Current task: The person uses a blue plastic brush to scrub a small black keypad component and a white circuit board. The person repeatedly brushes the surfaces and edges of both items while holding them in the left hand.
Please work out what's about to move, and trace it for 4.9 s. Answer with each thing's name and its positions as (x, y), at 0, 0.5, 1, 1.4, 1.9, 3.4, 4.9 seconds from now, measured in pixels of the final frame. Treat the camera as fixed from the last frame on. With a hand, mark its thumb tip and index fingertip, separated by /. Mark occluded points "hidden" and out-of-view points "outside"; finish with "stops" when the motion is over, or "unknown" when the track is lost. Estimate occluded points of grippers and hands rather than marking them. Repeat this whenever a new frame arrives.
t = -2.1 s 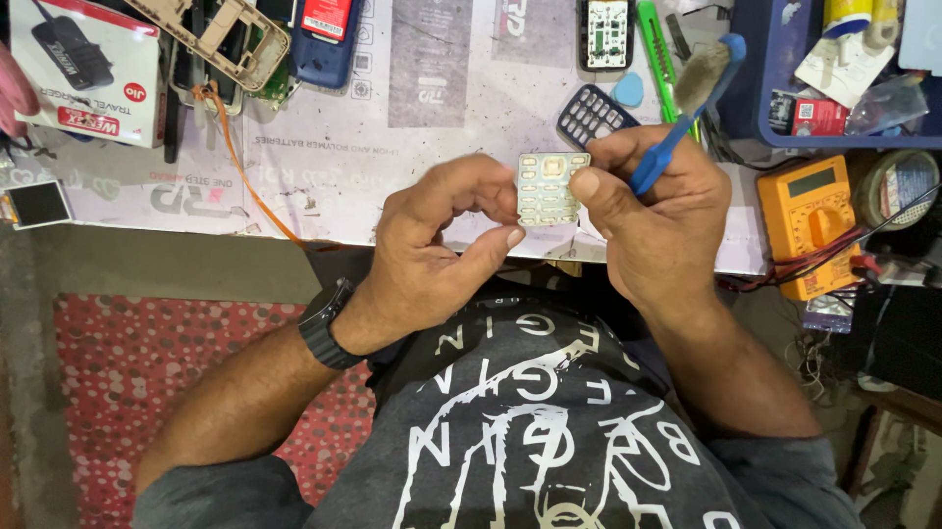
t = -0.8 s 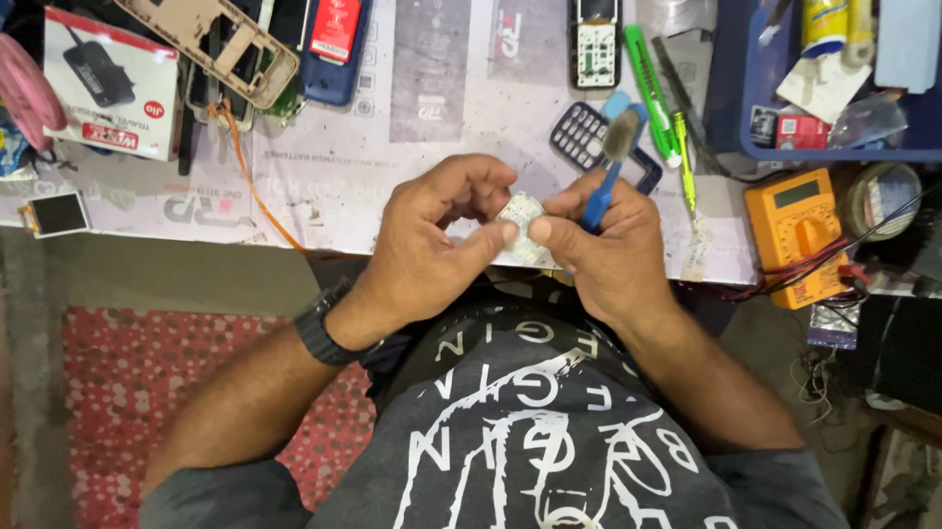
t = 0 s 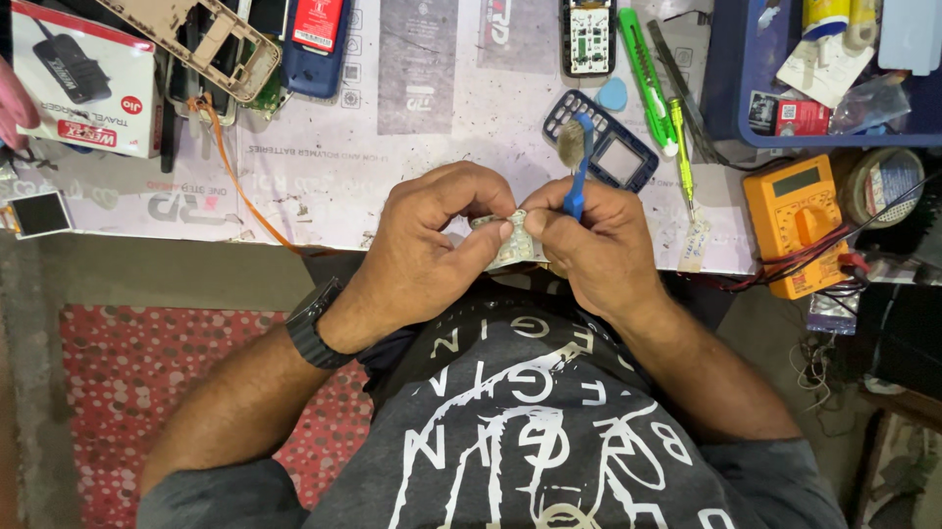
blue toothbrush: (577, 191) (568, 186) (565, 208) (585, 212) (567, 218) (550, 205) (564, 209)
black phone keypad with white back: (512, 240) (510, 245) (493, 227) (486, 219) (483, 219) (495, 198) (497, 206)
left hand: (498, 228)/(502, 213) (500, 222)/(495, 215) (480, 195)/(472, 185) (478, 188)/(466, 180) (475, 182)/(463, 177) (481, 163)/(442, 126) (486, 169)/(438, 130)
right hand: (536, 220)/(530, 219) (537, 216)/(523, 204) (578, 237)/(545, 198) (575, 226)/(553, 185) (577, 237)/(551, 202) (560, 211)/(545, 179) (564, 214)/(549, 182)

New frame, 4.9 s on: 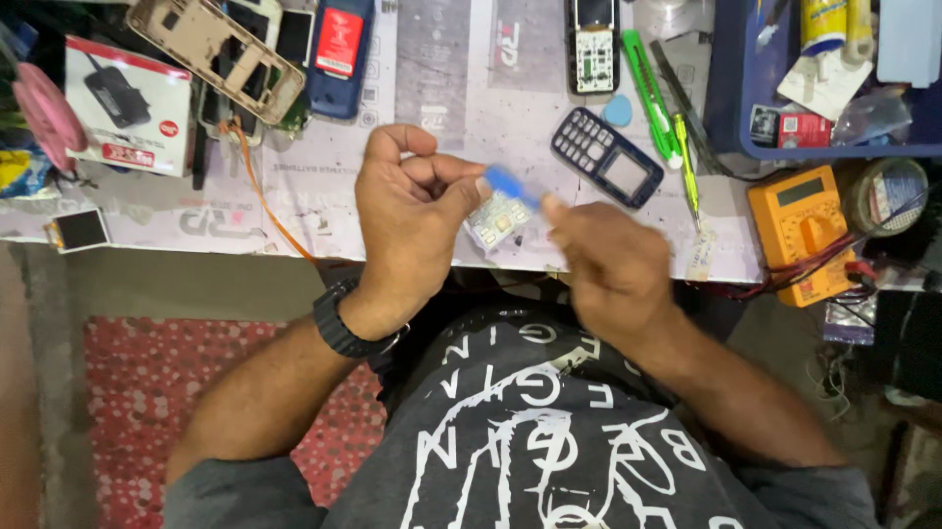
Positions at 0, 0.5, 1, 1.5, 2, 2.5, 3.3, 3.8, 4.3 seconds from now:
blue toothbrush: (559, 216) (553, 196) (604, 177) (606, 187) (597, 190) (596, 193) (590, 195) (592, 199) (578, 198)
black phone keypad with white back: (496, 215) (493, 209) (519, 235) (518, 244) (515, 255) (516, 258) (533, 266) (534, 266) (540, 277)
left hand: (486, 179)/(440, 144) (481, 178)/(436, 146) (510, 209)/(477, 169) (502, 221)/(477, 176) (508, 229)/(490, 185) (506, 227)/(485, 185) (510, 238)/(500, 205) (511, 251)/(492, 205) (518, 258)/(504, 216)
right hand: (560, 221)/(543, 190) (565, 208)/(546, 172) (538, 218)/(550, 157) (538, 228)/(556, 174) (528, 234)/(549, 173) (530, 238)/(553, 179) (529, 245)/(544, 185) (530, 243)/(547, 194) (532, 244)/(540, 194)

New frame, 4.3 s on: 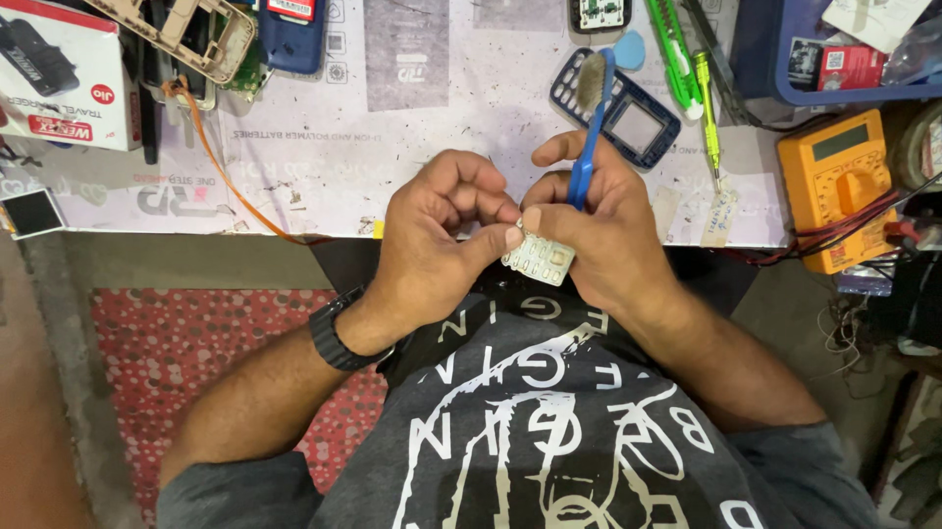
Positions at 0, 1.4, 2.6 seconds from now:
blue toothbrush: (584, 162) (531, 235) (577, 173)
black phone keypad with white back: (540, 253) (494, 228) (514, 200)
left hand: (516, 232)/(499, 185) (486, 204)/(470, 194) (485, 259)/(474, 271)
right hand: (531, 216)/(540, 157) (525, 265)/(516, 204) (542, 218)/(544, 148)

